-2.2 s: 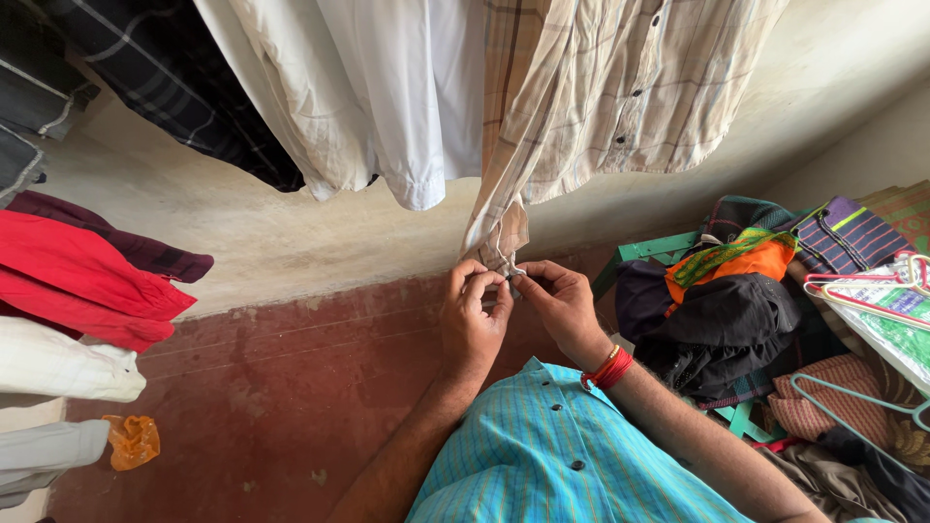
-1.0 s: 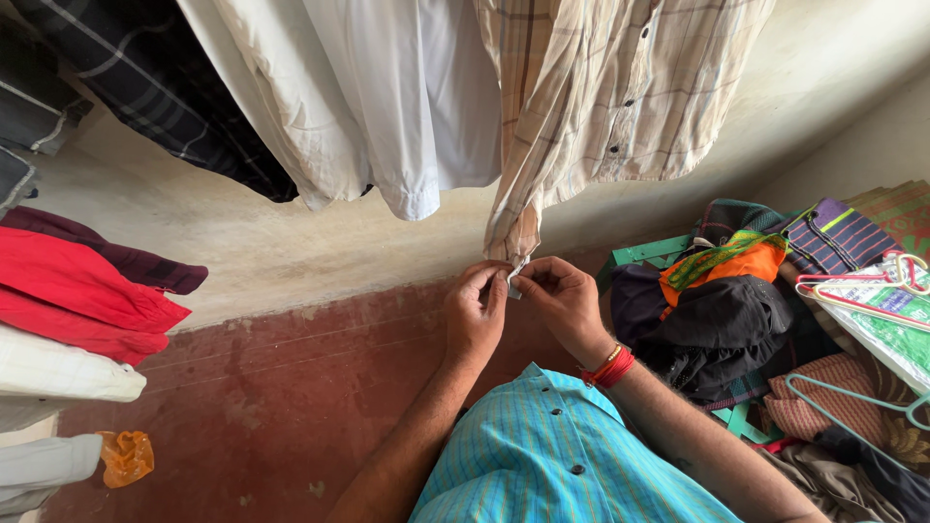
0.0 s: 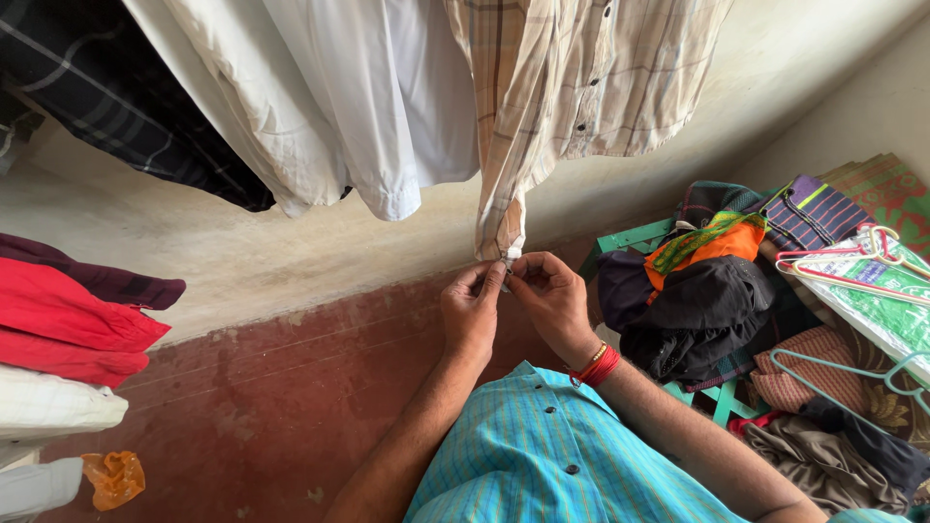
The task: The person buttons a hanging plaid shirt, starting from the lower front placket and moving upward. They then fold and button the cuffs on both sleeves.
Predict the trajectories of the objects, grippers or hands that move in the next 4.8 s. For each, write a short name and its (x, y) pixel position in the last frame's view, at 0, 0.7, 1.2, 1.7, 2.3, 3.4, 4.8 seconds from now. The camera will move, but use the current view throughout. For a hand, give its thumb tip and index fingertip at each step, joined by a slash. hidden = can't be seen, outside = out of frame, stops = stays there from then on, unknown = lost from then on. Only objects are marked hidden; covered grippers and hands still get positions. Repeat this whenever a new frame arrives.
beige plaid shirt: (573, 78) (572, 77) (572, 78) (566, 77) (567, 78) (570, 68) (572, 58)
left hand: (500, 266)/(504, 262) (494, 266)/(505, 266) (496, 261)/(505, 266) (493, 264)/(497, 270) (490, 268)/(498, 268) (514, 280)/(502, 271) (454, 224)/(455, 219)

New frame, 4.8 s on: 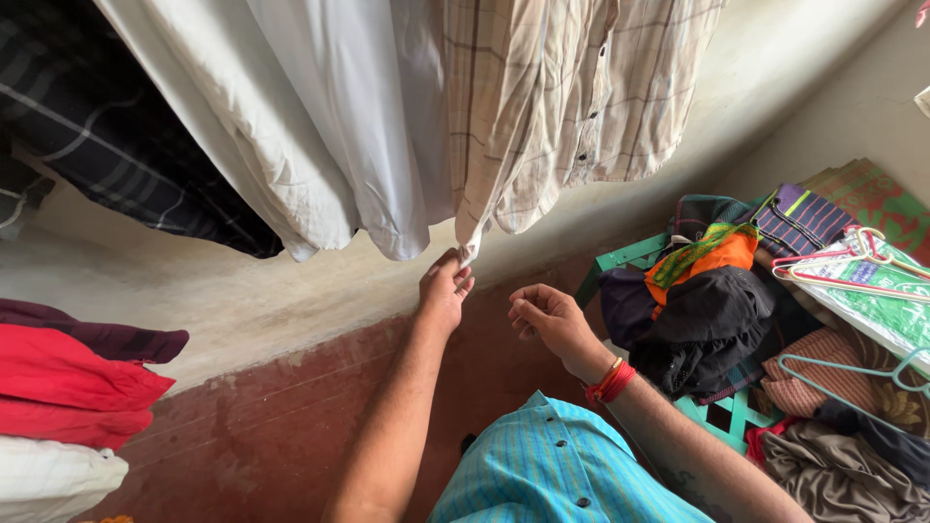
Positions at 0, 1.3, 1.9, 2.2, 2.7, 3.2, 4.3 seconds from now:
beige plaid shirt: (559, 93) (566, 130) (552, 125) (552, 118) (552, 119) (563, 116) (562, 109)
left hand: (456, 256)/(456, 251) (492, 300)/(502, 313) (495, 329)/(502, 329) (501, 337)/(509, 338) (502, 350)/(513, 352) (479, 328)/(490, 332) (507, 321)/(508, 320)
right hand: (518, 301)/(511, 302) (535, 315)/(519, 324) (529, 340)/(513, 354) (522, 343)/(508, 359) (534, 358)/(520, 374) (541, 334)/(529, 332) (521, 344)/(520, 346)

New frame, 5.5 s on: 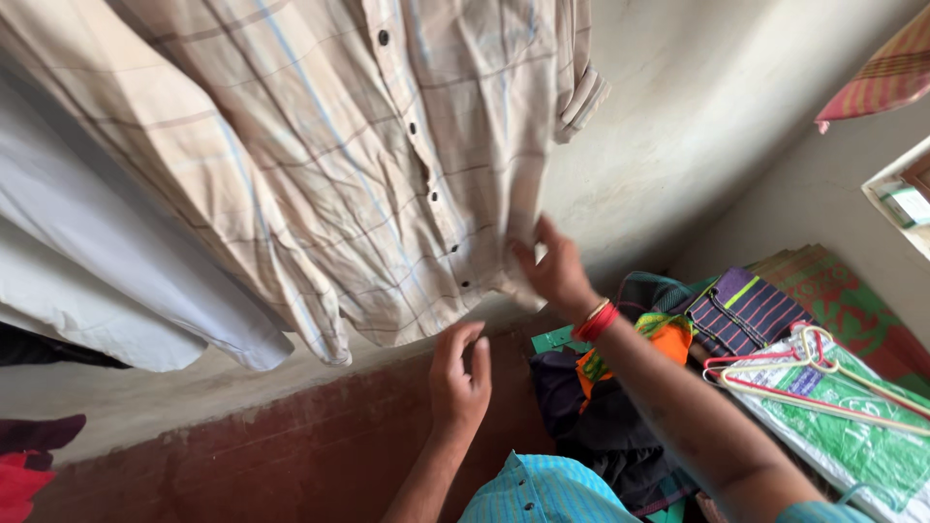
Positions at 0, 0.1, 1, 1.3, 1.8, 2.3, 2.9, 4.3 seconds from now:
beige plaid shirt: (341, 153) (331, 154) (375, 101) (382, 101) (411, 81) (407, 80) (412, 79) (433, 91)
left hand: (483, 339)/(478, 324) (508, 315)/(493, 288) (562, 198)/(567, 177) (567, 162)/(562, 148) (584, 173)/(584, 170) (529, 162)/(541, 156) (574, 215)/(573, 166) (574, 221)/(581, 217)
right hand: (511, 246)/(521, 230) (504, 272)/(502, 251) (575, 188)/(588, 173) (598, 187)/(599, 169) (616, 145)/(595, 134) (616, 142)/(627, 131) (626, 197)/(627, 141) (643, 214)/(659, 208)

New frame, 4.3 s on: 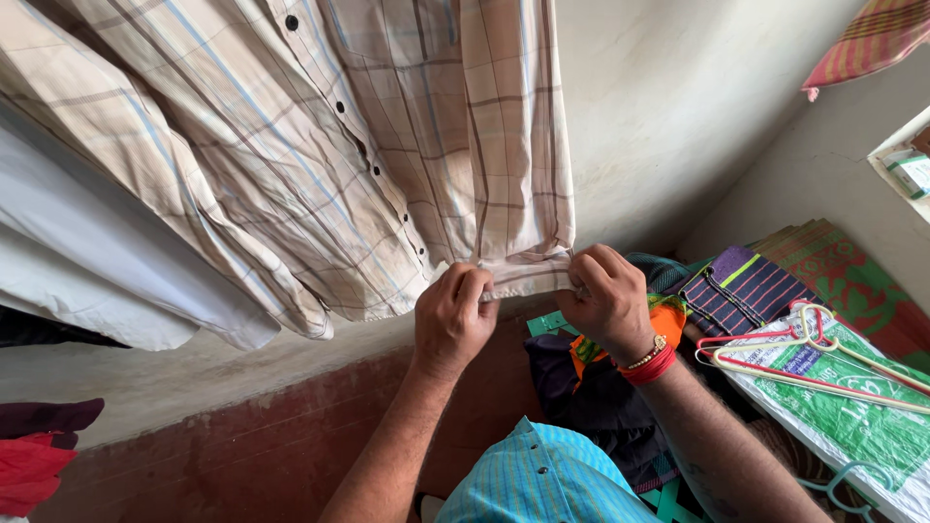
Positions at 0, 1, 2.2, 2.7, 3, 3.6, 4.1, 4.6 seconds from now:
beige plaid shirt: (323, 138) (317, 141) (311, 158) (318, 162) (318, 165) (330, 162) (322, 160) (321, 167)
left hand: (487, 281)/(485, 283) (481, 307)/(484, 297) (480, 347)/(465, 352) (445, 338)/(448, 335) (442, 348)/(444, 347) (489, 376)/(505, 367) (481, 341)/(475, 348) (476, 340)/(482, 352)
right hand: (566, 281)/(579, 280) (550, 313)/(551, 283) (540, 329)/(531, 335) (505, 351)/(495, 342) (493, 351)/(479, 344) (497, 371)/(478, 383) (477, 393)/(500, 364) (531, 357)/(539, 358)

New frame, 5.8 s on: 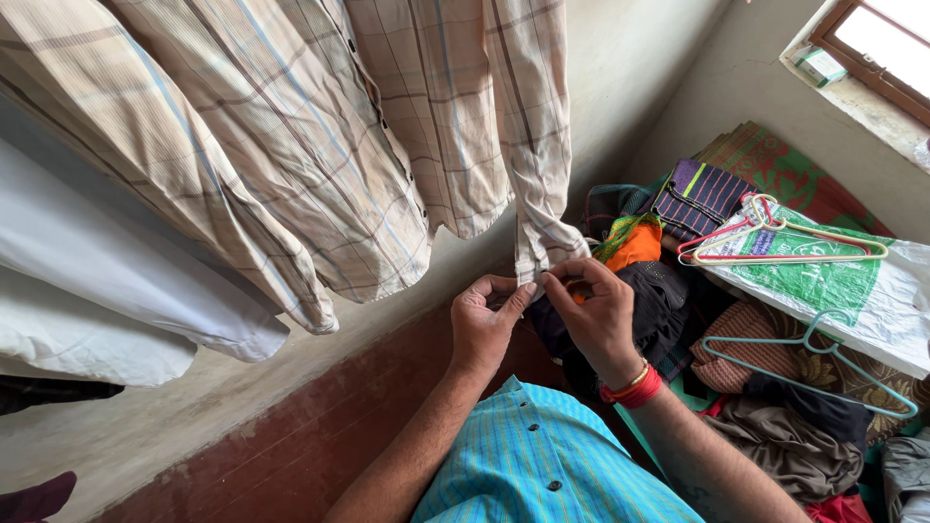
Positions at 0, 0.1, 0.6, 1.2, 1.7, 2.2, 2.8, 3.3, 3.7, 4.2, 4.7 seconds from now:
left hand: (530, 287)/(525, 291) (530, 289)/(525, 289) (523, 295)/(525, 281) (519, 294)/(518, 287) (520, 292)/(519, 282) (515, 293)/(517, 283) stops
right hand: (545, 277)/(552, 273) (549, 276)/(561, 273) (541, 285)/(541, 278) (531, 294)/(533, 288) (531, 290)/(538, 279) (527, 299)/(531, 283) (526, 290)/(530, 275) (524, 298)/(529, 282) (525, 291)/(529, 277) (523, 296)/(527, 281) (520, 299)/(522, 283)

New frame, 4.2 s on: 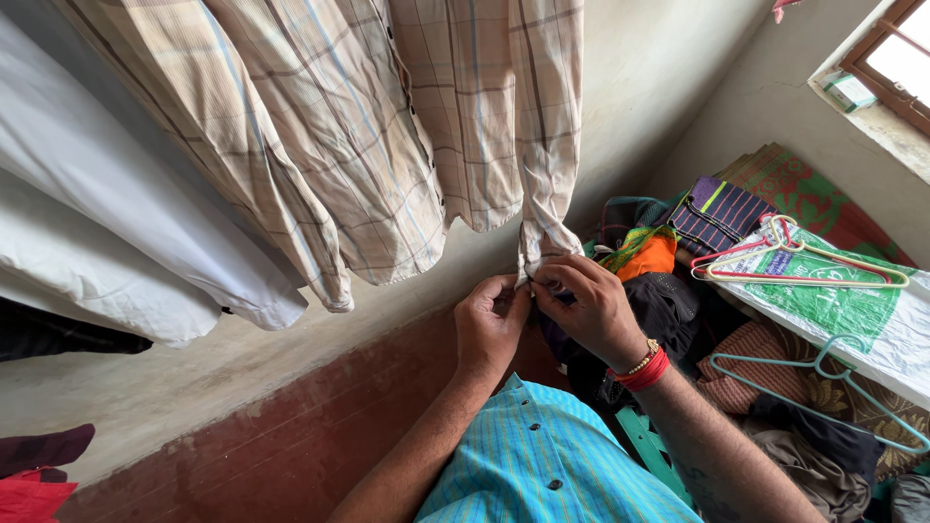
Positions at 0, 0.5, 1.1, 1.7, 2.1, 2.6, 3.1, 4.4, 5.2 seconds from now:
left hand: (527, 287)/(525, 282) (524, 289)/(523, 281) (525, 280)/(528, 281) (526, 287)/(519, 263) (545, 288)/(557, 282) (508, 286)/(533, 287) (558, 296)/(545, 275) (535, 289)/(536, 284) (534, 285)/(535, 281)
right hand: (535, 291)/(540, 277) (531, 294)/(535, 279) (545, 292)/(542, 277) (570, 290)/(573, 263) (580, 295)/(581, 277) (569, 281)/(560, 270) (559, 282)/(558, 265) (564, 265)/(575, 263) (547, 290)/(553, 281)

